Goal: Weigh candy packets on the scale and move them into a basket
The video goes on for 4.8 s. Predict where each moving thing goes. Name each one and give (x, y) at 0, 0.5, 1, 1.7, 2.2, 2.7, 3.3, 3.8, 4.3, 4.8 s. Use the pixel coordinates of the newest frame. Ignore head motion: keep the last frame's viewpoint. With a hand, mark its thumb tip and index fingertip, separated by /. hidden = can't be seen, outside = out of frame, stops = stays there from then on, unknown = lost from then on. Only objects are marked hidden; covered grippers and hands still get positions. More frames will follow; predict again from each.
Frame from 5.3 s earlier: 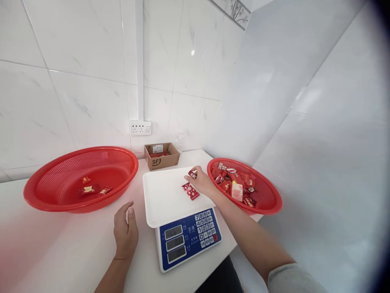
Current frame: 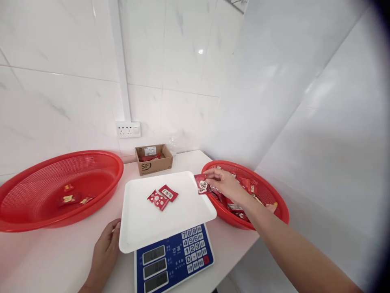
dark red candy packet with white emblem: (202, 185) (181, 205) (183, 205) (175, 208) (172, 210) (166, 220) (179, 196) stops
right hand: (206, 180)/(203, 175) (184, 190)/(178, 187) (181, 201)/(177, 197) (169, 202)/(163, 197) (168, 207)/(161, 212) (155, 216)/(150, 197) (166, 207)/(162, 199) (215, 189)/(211, 186) (211, 197)/(211, 197) unknown

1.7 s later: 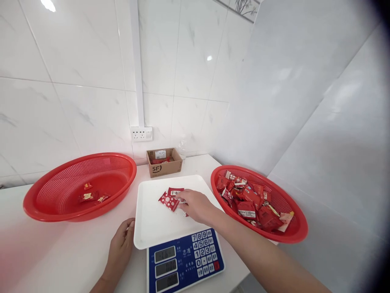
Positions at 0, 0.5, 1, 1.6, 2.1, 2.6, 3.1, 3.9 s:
dark red candy packet with white emblem: (186, 210) (182, 212) (176, 221) (190, 199) stops
right hand: (180, 203)/(174, 199) (179, 209)/(173, 213) (167, 216)/(162, 198) (177, 207)/(174, 200) (226, 194)/(222, 191) (222, 201)/(221, 202) unknown

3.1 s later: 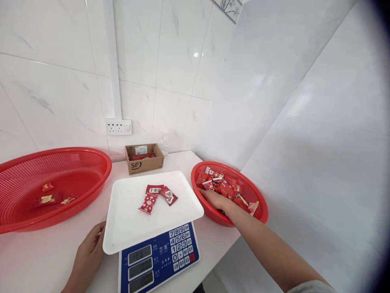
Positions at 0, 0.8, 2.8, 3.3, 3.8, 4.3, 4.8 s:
red and black candy packet: hidden (207, 174) (161, 204) stops
small orange-red candy packet: hidden hidden hidden (204, 183) (168, 188) (160, 196) (160, 196)
left hand: (109, 229)/(112, 225) (110, 229)/(114, 224) (111, 233)/(112, 223) (111, 232)/(113, 223) (110, 229)/(114, 223) (111, 227)/(115, 223) (120, 213)/(124, 206)

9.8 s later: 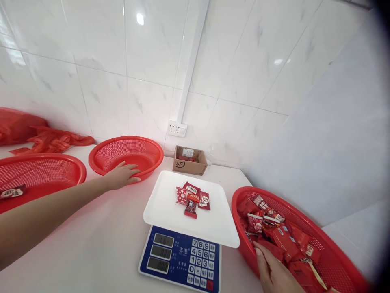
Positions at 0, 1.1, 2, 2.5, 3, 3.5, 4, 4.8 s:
red polka-dot candy packet: (182, 195) (185, 194) (150, 159) stops
red candy packet with rectangular white label: (192, 189) (192, 189) (192, 187) (182, 172) (138, 167) stops
red and black candy packet: (191, 209) (191, 209) (191, 209) (191, 209) (191, 209) (176, 189) (148, 153) (148, 153)
left hand: (140, 178)/(140, 173) (183, 196)/(190, 192) (185, 187)/(187, 181) (184, 177)/(184, 171) (186, 185)/(185, 176) (171, 192)/(182, 176) (179, 182)/(183, 176) unknown

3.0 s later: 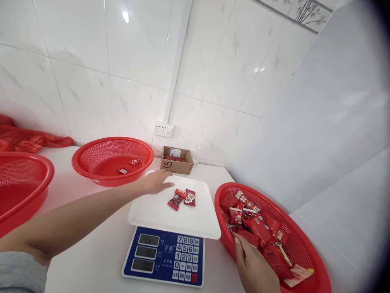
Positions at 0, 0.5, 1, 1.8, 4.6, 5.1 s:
red and black candy packet: (175, 201) (160, 188) (132, 153) stops
left hand: (172, 184)/(171, 176) (156, 192)/(168, 176) (164, 181)/(169, 176) unknown
right hand: (238, 240)/(233, 235) (238, 241)/(234, 235) (238, 240)/(233, 235) (238, 241)/(233, 235) (235, 226)/(233, 228) (240, 212)/(240, 212)

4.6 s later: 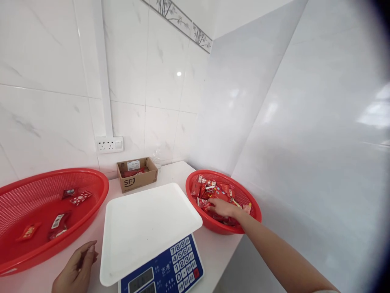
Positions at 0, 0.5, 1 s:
right hand: (209, 209)/(209, 211) (208, 195)/(208, 194) (204, 200)/(197, 191)

